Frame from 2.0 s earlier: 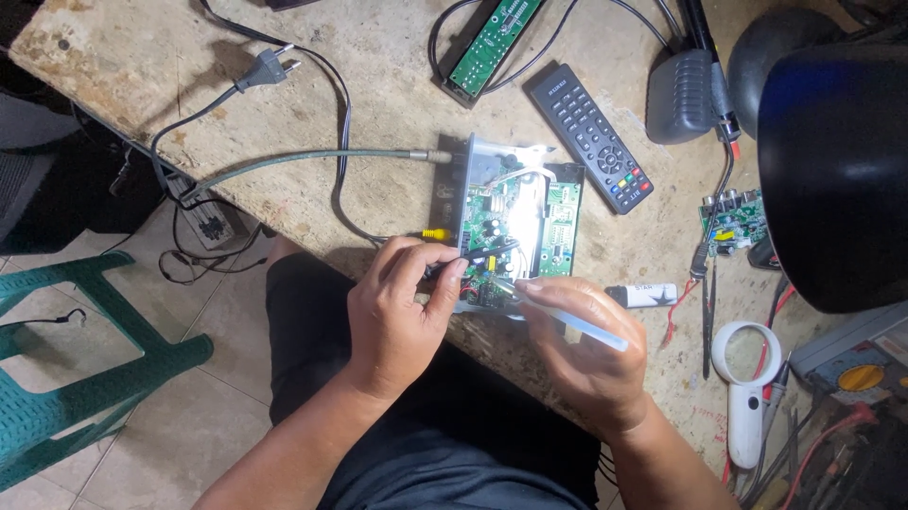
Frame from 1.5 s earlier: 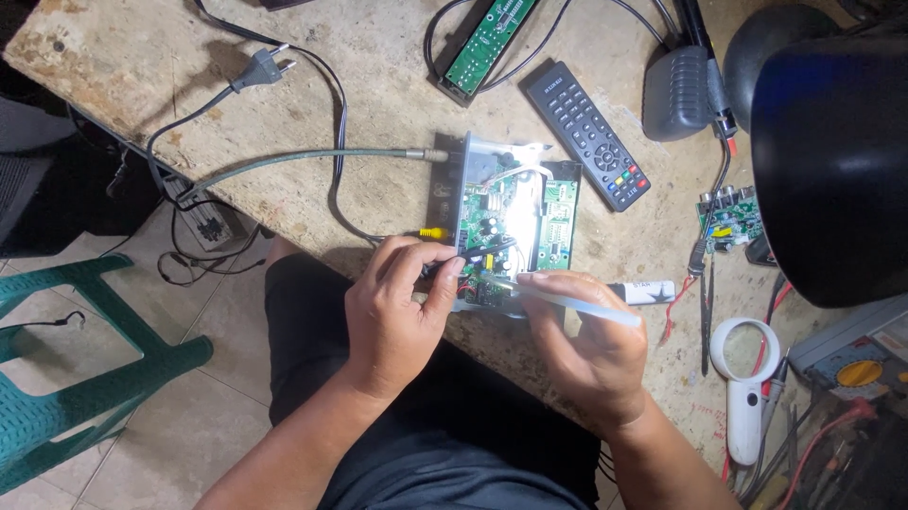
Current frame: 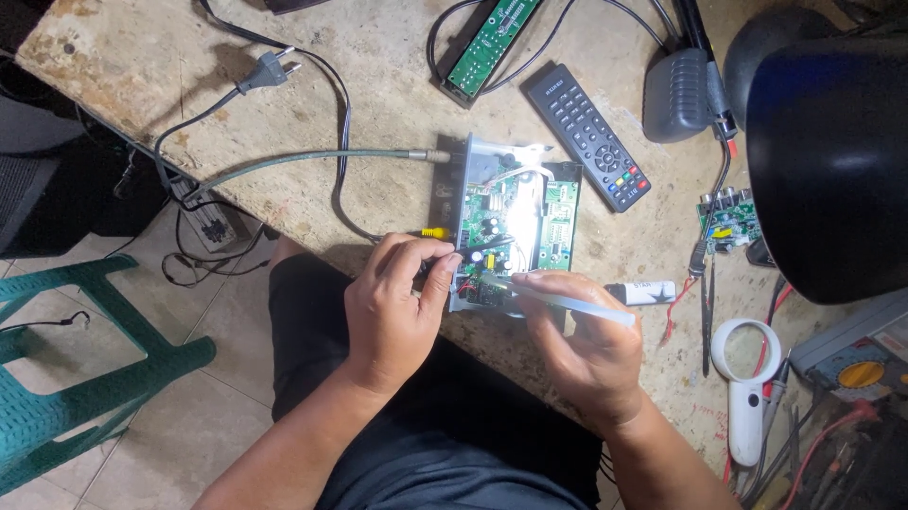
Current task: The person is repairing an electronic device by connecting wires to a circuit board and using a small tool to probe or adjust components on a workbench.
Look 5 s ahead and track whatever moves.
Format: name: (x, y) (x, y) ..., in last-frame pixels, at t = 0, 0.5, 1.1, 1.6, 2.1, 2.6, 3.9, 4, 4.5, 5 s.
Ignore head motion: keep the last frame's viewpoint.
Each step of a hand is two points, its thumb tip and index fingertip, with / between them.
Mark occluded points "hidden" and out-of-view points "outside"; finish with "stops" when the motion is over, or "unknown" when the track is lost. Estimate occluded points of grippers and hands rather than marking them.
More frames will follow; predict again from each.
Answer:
translucent hot glue stick: (567, 302) (576, 292) (574, 298) (558, 295) (562, 320) (546, 313) (559, 291) (560, 292) (536, 341) (566, 290)
black power cord: (431, 265) (431, 266) (432, 280) stops
left hand: (456, 257)/(450, 249) (456, 257)/(450, 251) (459, 279)/(449, 251) (457, 286)/(433, 220) (453, 290)/(415, 210) (454, 287)/(411, 208) stops
right hand: (522, 299)/(525, 282) (532, 292)/(538, 272) (530, 292)/(534, 275) (515, 293)/(518, 276) (511, 309)/(518, 296) (506, 311)/(510, 298) (512, 274)/(507, 268) (512, 277)/(508, 271) (491, 326)/(492, 320) (515, 281)/(519, 269)

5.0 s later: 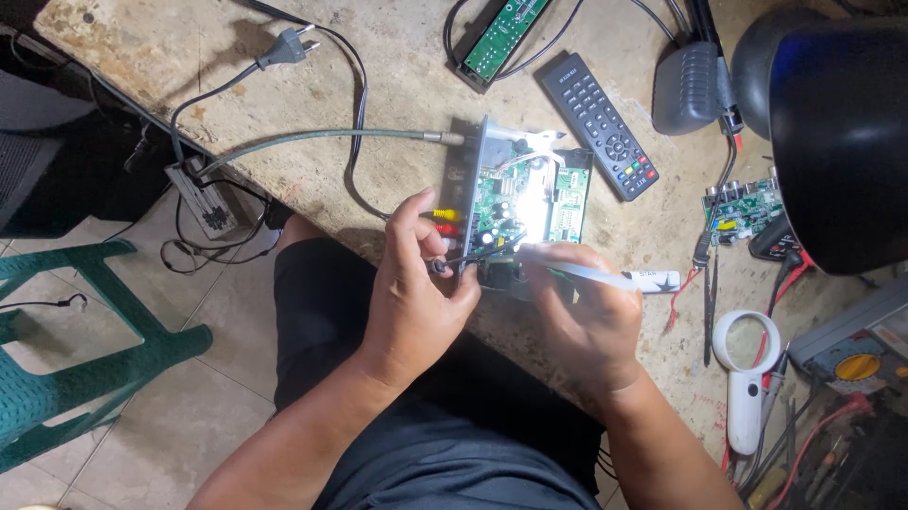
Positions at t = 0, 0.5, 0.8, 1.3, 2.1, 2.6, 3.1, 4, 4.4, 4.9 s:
translucent hot glue stick: (579, 271) (594, 266) (604, 264) (633, 275) (655, 269) (640, 255) (617, 247) (610, 242) (608, 246) (602, 245)
black power cord: (440, 265) (440, 264) (440, 265) (441, 265) (476, 258) (429, 265) stops
left hand: (465, 271)/(423, 191) (465, 272)/(423, 192) (465, 271)/(422, 194) (477, 275)/(439, 198) (505, 298)/(496, 282) (533, 271)/(529, 230) (524, 262)/(532, 227) (549, 292)/(543, 266) (548, 293)/(534, 267) (530, 296)/(535, 269)
right hand: (528, 262)/(533, 249) (549, 261)/(556, 249) (560, 261)/(568, 244) (577, 275)/(592, 257) (599, 260)/(614, 247) (596, 250)/(607, 233) (582, 249)/(587, 232) (576, 244)/(581, 227) (577, 245)/(579, 229) (569, 245)/(570, 232)

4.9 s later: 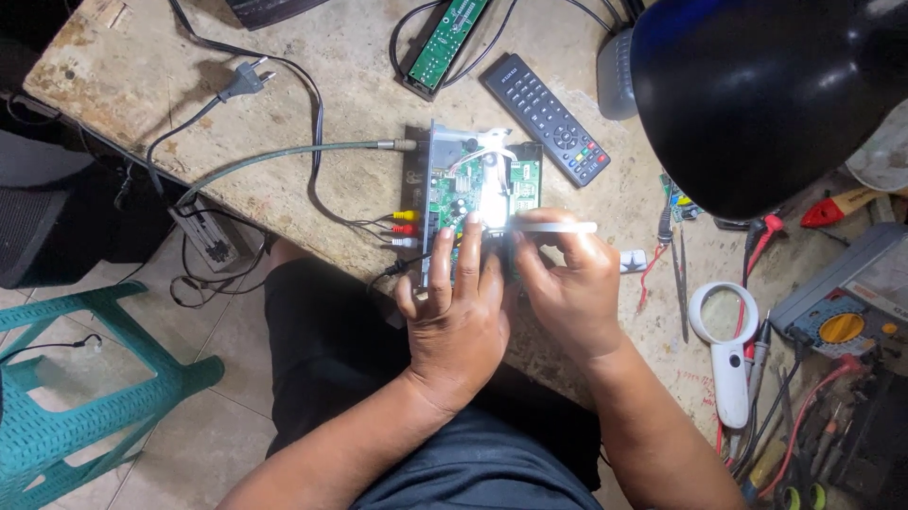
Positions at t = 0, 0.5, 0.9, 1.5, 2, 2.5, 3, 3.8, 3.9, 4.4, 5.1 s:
translucent hot glue stick: (548, 227) (539, 229) (548, 219) (562, 216) (560, 218) (593, 263) (466, 333) (472, 241) (486, 248) (523, 251) (554, 244)
white lighter with black top: (631, 261) (631, 261) (631, 261) (631, 261) (631, 261) (631, 261) (631, 261) (613, 227) (604, 248) (604, 235) (602, 254)
left hand: (494, 286)/(495, 260) (498, 282)/(497, 258) (509, 282)/(494, 260) (513, 283)/(493, 256) (512, 283)/(492, 258) (515, 297)/(499, 271) (466, 319)/(476, 314) (480, 244)/(487, 226) (505, 252)/(512, 236) (548, 247)/(546, 236) (565, 242)/(569, 234)
right hand: (518, 231)/(515, 218) (510, 236)/(506, 223) (518, 225)/(521, 210) (533, 217)/(537, 200) (529, 222)/(535, 202) (547, 226)/(554, 219) (520, 382)/(516, 367) (604, 226)/(597, 222) (613, 207)/(578, 255) (604, 218)/(570, 227) (600, 222)/(578, 258)

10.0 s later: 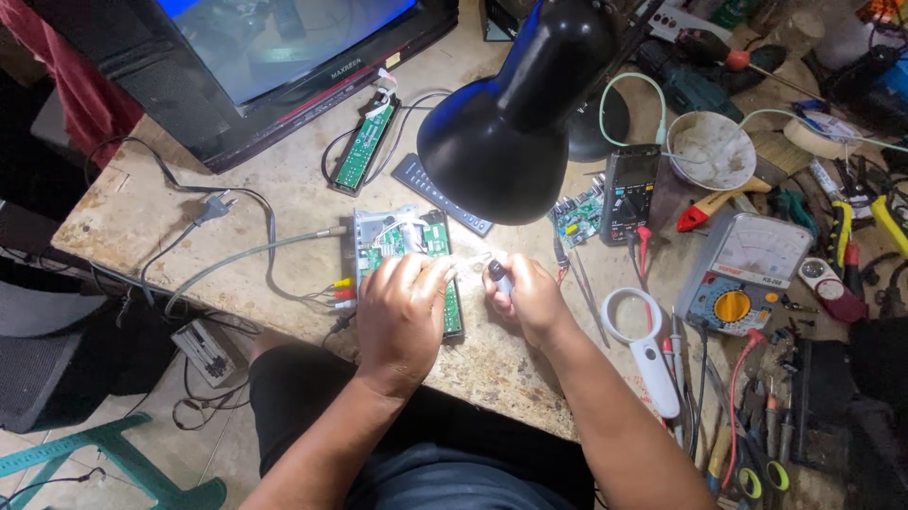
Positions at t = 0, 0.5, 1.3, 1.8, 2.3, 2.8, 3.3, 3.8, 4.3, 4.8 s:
translucent hot glue stick: (454, 268) (429, 303) (443, 277) (438, 281) (438, 270) (455, 263) stops
white lighter with black top: (499, 278) (510, 275) (527, 271) stops
left hand: (449, 273)/(448, 268) (420, 332)/(414, 327) (405, 307)/(358, 284) (409, 295)/(361, 264) (403, 300)/(367, 257) (407, 302)/(376, 251) (407, 301)/(378, 251) (404, 302)/(375, 251) (405, 296)/(398, 296) (424, 314)/(412, 301)
right hand: (500, 260)/(487, 290) (475, 281)/(490, 271) (418, 282)/(418, 277) (414, 284)/(410, 280) (419, 272)/(419, 272) (424, 268)/(430, 265) stops

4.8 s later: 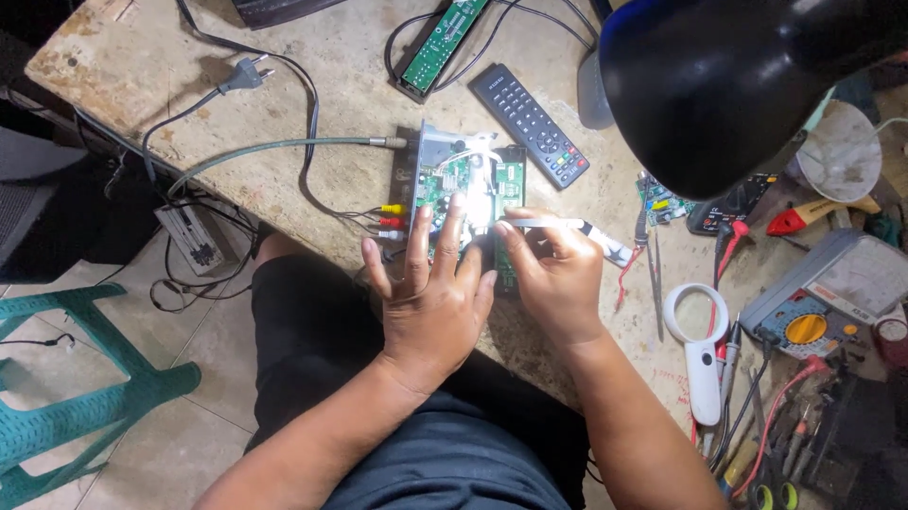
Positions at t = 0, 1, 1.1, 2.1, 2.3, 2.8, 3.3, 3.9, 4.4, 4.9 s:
translucent hot glue stick: (539, 222) (536, 227) (537, 226) (527, 255) (532, 247) (562, 257) (554, 275) (542, 249) (537, 253) (543, 261)
right hand: (503, 221)/(506, 213) (502, 225)/(504, 218) (503, 225)/(506, 218) (494, 238)/(487, 230) (497, 241)/(496, 232) (516, 238)/(521, 228) (555, 306)/(517, 229) (523, 239)/(520, 227) (510, 248)/(523, 216) (516, 247)/(525, 232)

